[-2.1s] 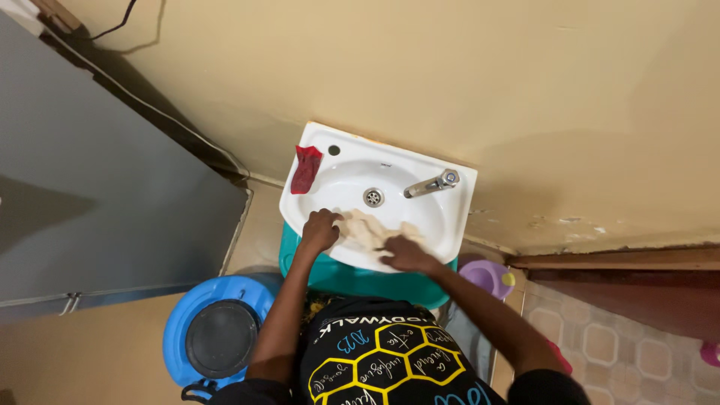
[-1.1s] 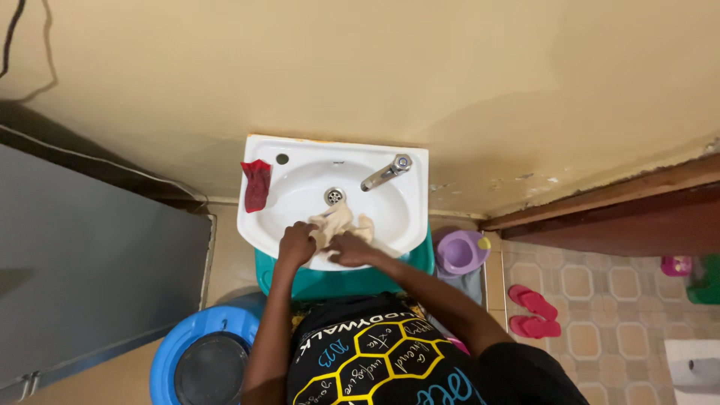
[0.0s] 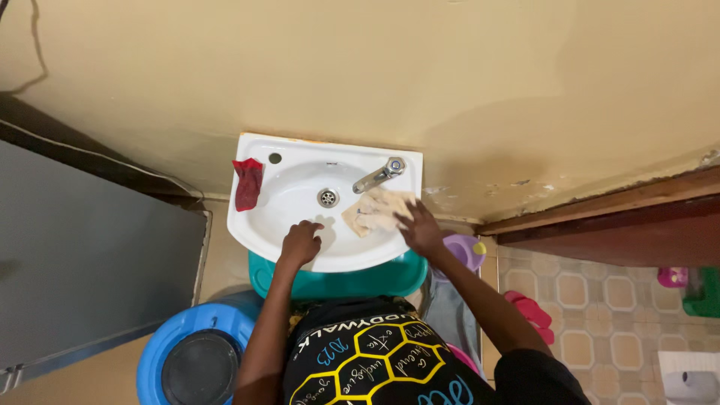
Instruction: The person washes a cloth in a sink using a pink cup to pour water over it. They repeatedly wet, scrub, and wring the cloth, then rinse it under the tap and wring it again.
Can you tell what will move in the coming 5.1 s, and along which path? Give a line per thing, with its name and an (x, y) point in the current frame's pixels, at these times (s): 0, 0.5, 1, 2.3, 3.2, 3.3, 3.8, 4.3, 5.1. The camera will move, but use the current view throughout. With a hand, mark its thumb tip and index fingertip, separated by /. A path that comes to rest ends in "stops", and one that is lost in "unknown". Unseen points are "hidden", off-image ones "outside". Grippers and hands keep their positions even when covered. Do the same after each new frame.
beige cloth: (378, 209) (355, 235) (335, 212) (311, 223) (320, 217) (321, 217) (313, 209) (321, 212) (283, 188)
red scouring cloth: (248, 183) (248, 183) (248, 183) (264, 164) (341, 179) (338, 177) (343, 181) stops
left hand: (317, 240)/(321, 227) (340, 266)/(346, 235) (341, 224)/(336, 219) (295, 232)/(296, 222) (297, 232)/(298, 222) (294, 231)/(297, 222) (290, 229)/(293, 223) (279, 233)/(275, 230) (250, 223)/(245, 216)
right hand: (400, 228)/(394, 213) (356, 262)/(357, 253) (332, 215)/(330, 192) (270, 175)/(285, 184) (342, 183)/(363, 190) (344, 185)/(356, 178) (311, 241)/(296, 219) (286, 236)/(272, 226) (252, 151)/(253, 141)

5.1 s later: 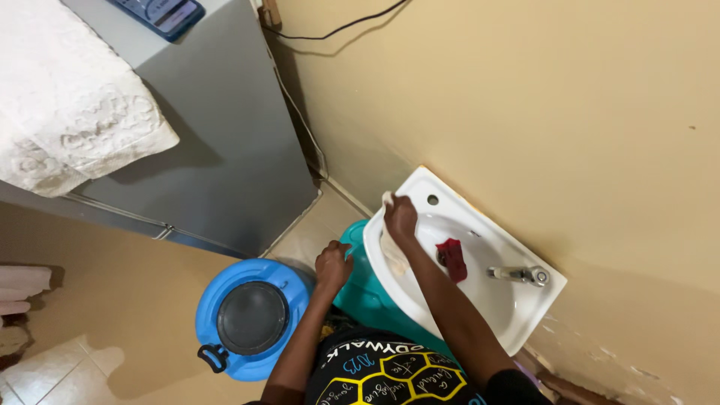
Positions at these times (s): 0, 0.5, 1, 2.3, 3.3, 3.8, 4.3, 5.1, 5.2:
beige cloth: (390, 244) (394, 252) (384, 251) (399, 259) (399, 269) (393, 280) (420, 252) (387, 234) (388, 232)
left hand: (350, 256)/(350, 247) (351, 253)/(352, 240) (349, 256)/(349, 242) (347, 251)/(345, 239) (337, 241)/(337, 229) (337, 237)/(336, 224) (348, 233)/(347, 220) (363, 246)/(366, 232) (364, 247)/(366, 234)
right hand: (387, 201)/(392, 194) (362, 236)/(359, 227) (394, 204)/(395, 201) (373, 233)/(375, 229) (396, 228)/(398, 230) (393, 235)/(397, 234) (387, 227)/(391, 223) (405, 205)/(405, 190) (410, 203)/(411, 189)

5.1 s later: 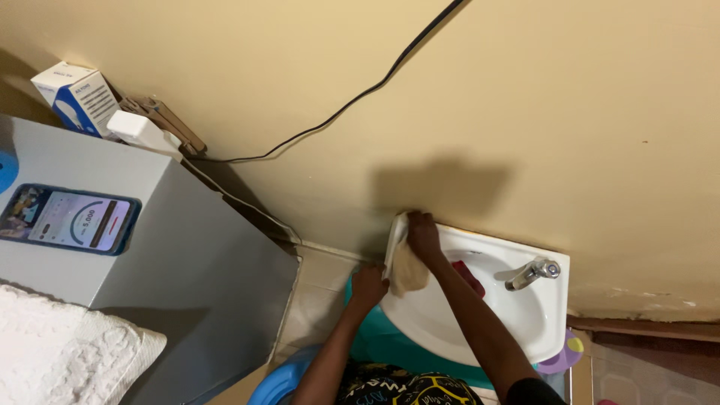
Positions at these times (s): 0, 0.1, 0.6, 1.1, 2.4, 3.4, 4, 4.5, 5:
beige cloth: (405, 263) (405, 260) (400, 275) (415, 282) (414, 271) (413, 276) (407, 264) (390, 264) (413, 275)
left hand: (386, 281)/(383, 267) (388, 283)/(384, 269) (401, 261)/(378, 232) (414, 248)/(405, 237) (411, 257)/(398, 241) (413, 262)/(395, 245) (407, 256)/(387, 239) (396, 282)/(385, 260) (407, 268)/(399, 244)
right hand: (410, 229)/(405, 214) (414, 225)/(410, 212) (391, 241)/(391, 234) (439, 261)/(437, 251) (436, 270)/(434, 256) (440, 277)/(440, 267) (442, 277)/(441, 267) (402, 284)/(402, 272) (414, 257)/(410, 253)

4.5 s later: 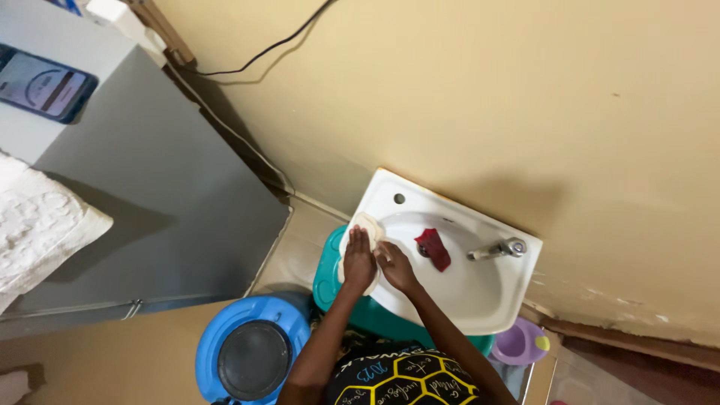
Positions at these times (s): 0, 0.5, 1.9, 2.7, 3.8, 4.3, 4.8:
beige cloth: (367, 233) (388, 245) (403, 205) (414, 209) (382, 217) (389, 212) (370, 217)
left hand: (372, 251)/(363, 228) (381, 237)/(376, 212) (363, 239)/(347, 206) (366, 238)/(348, 206) stops
right hand: (377, 254)/(379, 241) (392, 227)/(389, 223) (371, 212)/(378, 188) (386, 205)/(394, 186) (390, 199)/(394, 183) (363, 214)/(357, 197) (366, 205)/(365, 186)

